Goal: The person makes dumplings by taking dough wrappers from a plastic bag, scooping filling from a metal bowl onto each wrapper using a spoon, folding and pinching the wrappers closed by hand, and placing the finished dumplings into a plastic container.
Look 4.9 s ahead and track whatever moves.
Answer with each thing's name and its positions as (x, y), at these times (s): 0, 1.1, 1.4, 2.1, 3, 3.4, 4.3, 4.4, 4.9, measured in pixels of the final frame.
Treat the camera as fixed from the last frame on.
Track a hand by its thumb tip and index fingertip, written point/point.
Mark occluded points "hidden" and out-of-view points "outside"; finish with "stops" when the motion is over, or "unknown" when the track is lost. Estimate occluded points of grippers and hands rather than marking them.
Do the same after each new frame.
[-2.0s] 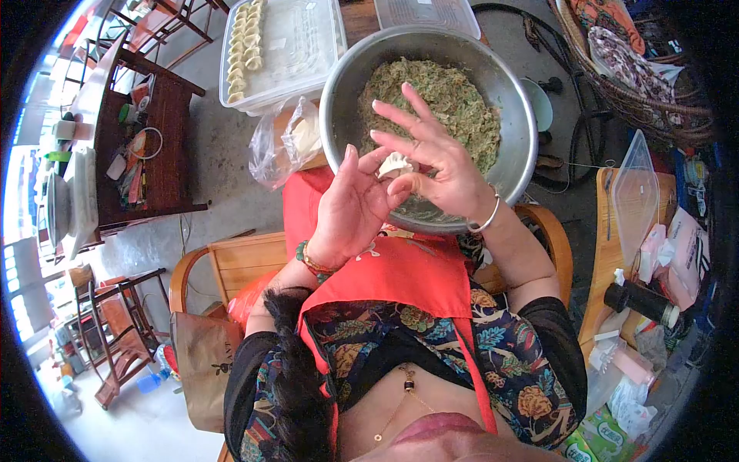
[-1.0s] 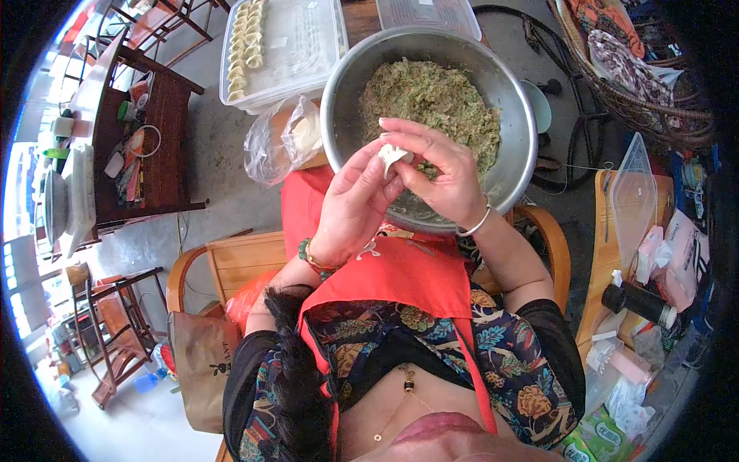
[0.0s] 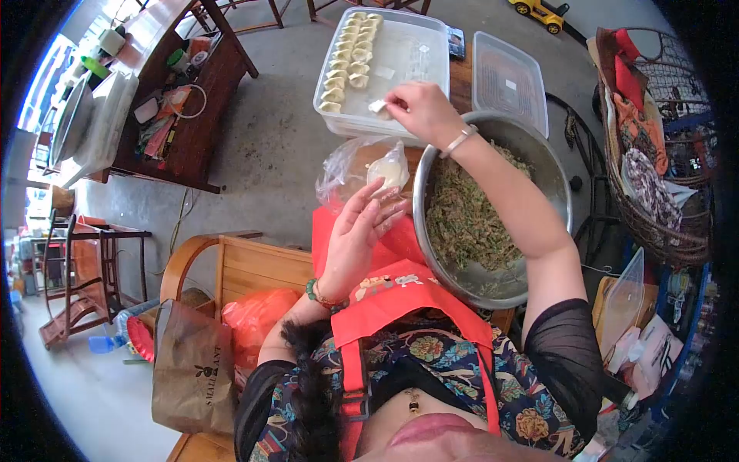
pleated dumpling: (379, 107) (355, 92) stops
dough wrapper / dumpling: hidden hidden hidden hidden (390, 242) (416, 241) (439, 236) (441, 236) (447, 236)
left hand: (371, 202)/(380, 181) (345, 210)/(353, 193) (330, 209)/(339, 191) (333, 209)/(344, 194) (346, 199)/(391, 190) (416, 227)/(428, 216) (443, 224)/(447, 218) (445, 224)/(448, 218) (452, 222)/(456, 216)
right hand: (388, 107)/(389, 101) (352, 148)/(351, 143) (374, 170)/(377, 170) (372, 171)/(375, 170) (400, 228)/(406, 215) (481, 219)/(493, 207) (523, 266)/(523, 263) (532, 268)/(532, 266) (510, 274)/(500, 260)

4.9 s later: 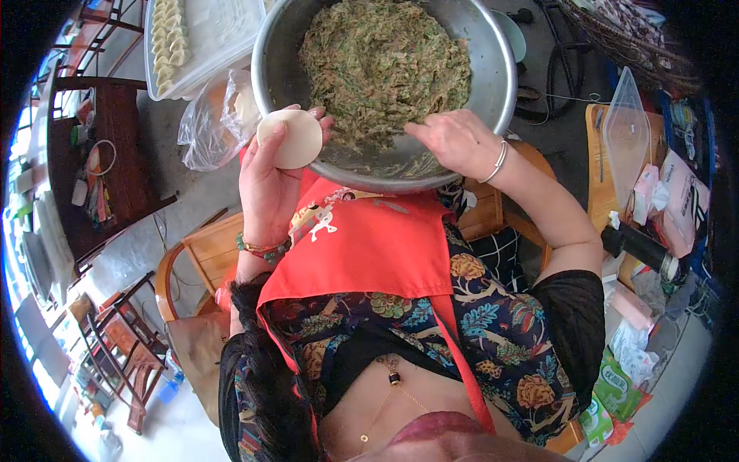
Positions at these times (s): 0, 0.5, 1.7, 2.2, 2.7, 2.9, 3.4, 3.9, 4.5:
dough wrapper / dumpling: (290, 139) (290, 139) (291, 139) (284, 137) (301, 121) (319, 120) (313, 119) stops
metal spoon: (398, 132) (414, 133) (415, 156) (394, 113) (371, 88) (347, 105) (344, 113) (346, 109) (334, 103)
left hand: (278, 122)/(296, 108) (278, 124)/(298, 109) (281, 126)/(295, 110) (273, 127)/(286, 108) (268, 106)/(300, 90) (280, 102)/(320, 88) (276, 102)/(319, 87) (266, 99)/(311, 81) (265, 101)/(307, 81)
right hand: (435, 137)/(413, 125) (447, 138)/(432, 131) (450, 153)/(439, 155) (441, 106)/(421, 115) (439, 81)/(415, 93) (411, 107)/(389, 111) (403, 136)/(374, 109) (406, 136)/(380, 107) (410, 135)/(386, 110)

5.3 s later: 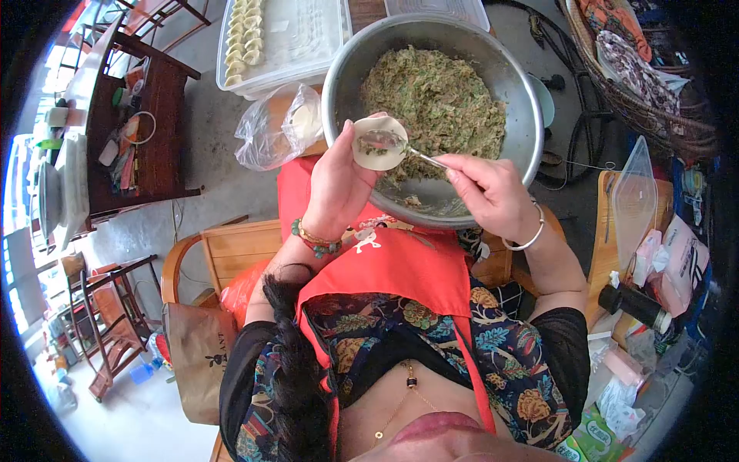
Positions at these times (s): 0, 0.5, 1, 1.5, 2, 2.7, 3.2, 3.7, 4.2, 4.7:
dough wrapper / dumpling: (379, 143) (373, 145) (378, 150) (382, 158) (383, 163) (386, 161) (385, 159) (383, 155) (381, 162) (387, 160)
left hand: (346, 122)/(382, 116) (339, 128)/(374, 121) (341, 129)/(381, 124) (346, 135)/(391, 137) (385, 152)/(409, 149) (392, 163)/(392, 150) (386, 160)/(382, 148) (384, 157)/(384, 150) (392, 163)/(393, 153) (392, 159)/(389, 145)
right hand: (452, 175)/(440, 160) (468, 161)/(472, 163) (427, 189)/(421, 157) (403, 174)/(400, 164) (397, 157)/(400, 147) (411, 163)/(411, 152) (413, 157)/(415, 151) (406, 159)/(410, 153) (406, 166)/(410, 157) (415, 156)/(413, 150)

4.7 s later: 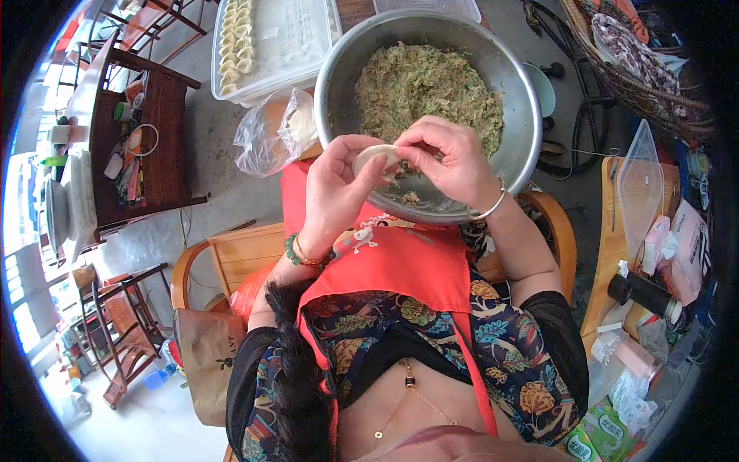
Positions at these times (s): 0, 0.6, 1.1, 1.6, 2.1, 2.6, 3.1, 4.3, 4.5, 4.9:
dough wrapper / dumpling: (376, 158) (374, 162) (381, 155) (386, 156) (392, 158) (390, 158) (395, 156) (390, 149) stops
left hand: (381, 158)/(378, 143) (380, 156)/(374, 141) (378, 159)/(378, 154) (378, 152)/(379, 144) (381, 161)/(378, 153) (377, 160)/(374, 140) (377, 158)/(378, 151) (377, 158)/(381, 142) (377, 162)/(379, 145) (335, 135)/(401, 138)
right hand: (404, 153)/(402, 146) (395, 160)/(396, 147) (399, 159)/(398, 145) (404, 150)/(402, 143) (393, 156)/(386, 140) (402, 156)/(404, 150) (397, 156)/(391, 144) (394, 155)/(402, 149) (395, 148)/(397, 141) (395, 153)/(396, 139)

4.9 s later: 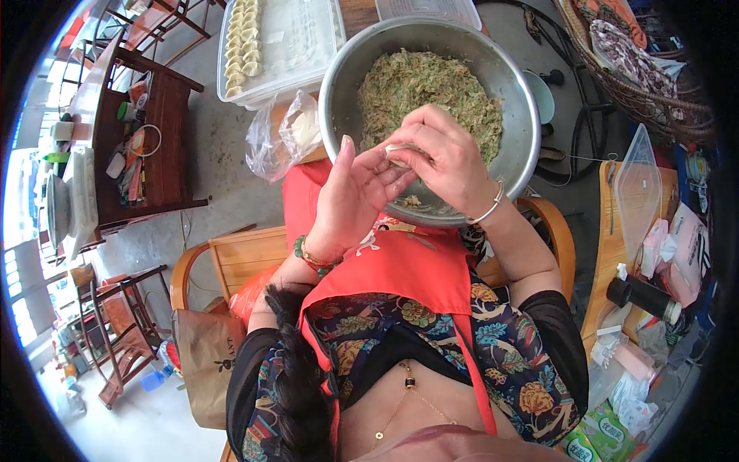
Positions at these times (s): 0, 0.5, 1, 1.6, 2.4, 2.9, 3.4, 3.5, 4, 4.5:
dough wrapper / dumpling: (397, 151) hidden hidden (382, 161) (387, 147) (363, 142) (276, 75) (268, 73) (263, 80) (268, 76)
left hand: (339, 137)/(403, 141) (340, 139)/(408, 146) (334, 136)/(394, 132) (348, 136)/(391, 129) (361, 146)/(383, 122) (348, 149)/(359, 122) (281, 159)/(296, 139) (278, 164)/(294, 144) (266, 166)/(279, 149) (262, 179)/(271, 161)
right hand: (398, 155)/(399, 141) (396, 168)/(393, 166) (394, 163)/(378, 157) (396, 159)/(375, 149) (393, 154)/(379, 123) (378, 141)/(355, 122) (269, 69)/(270, 65) (258, 69)/(262, 65) (252, 74)/(256, 71) (277, 121)/(279, 119)

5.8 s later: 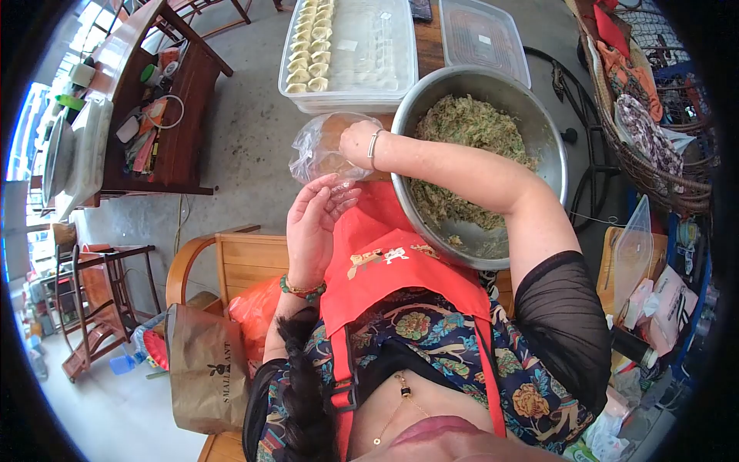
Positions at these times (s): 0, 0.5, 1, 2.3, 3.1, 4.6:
right hand: (352, 154)/(356, 154) (341, 140)/(342, 139) (351, 140)/(352, 140) (342, 138)/(344, 135) (346, 136)/(348, 133) (358, 140)/(355, 135)

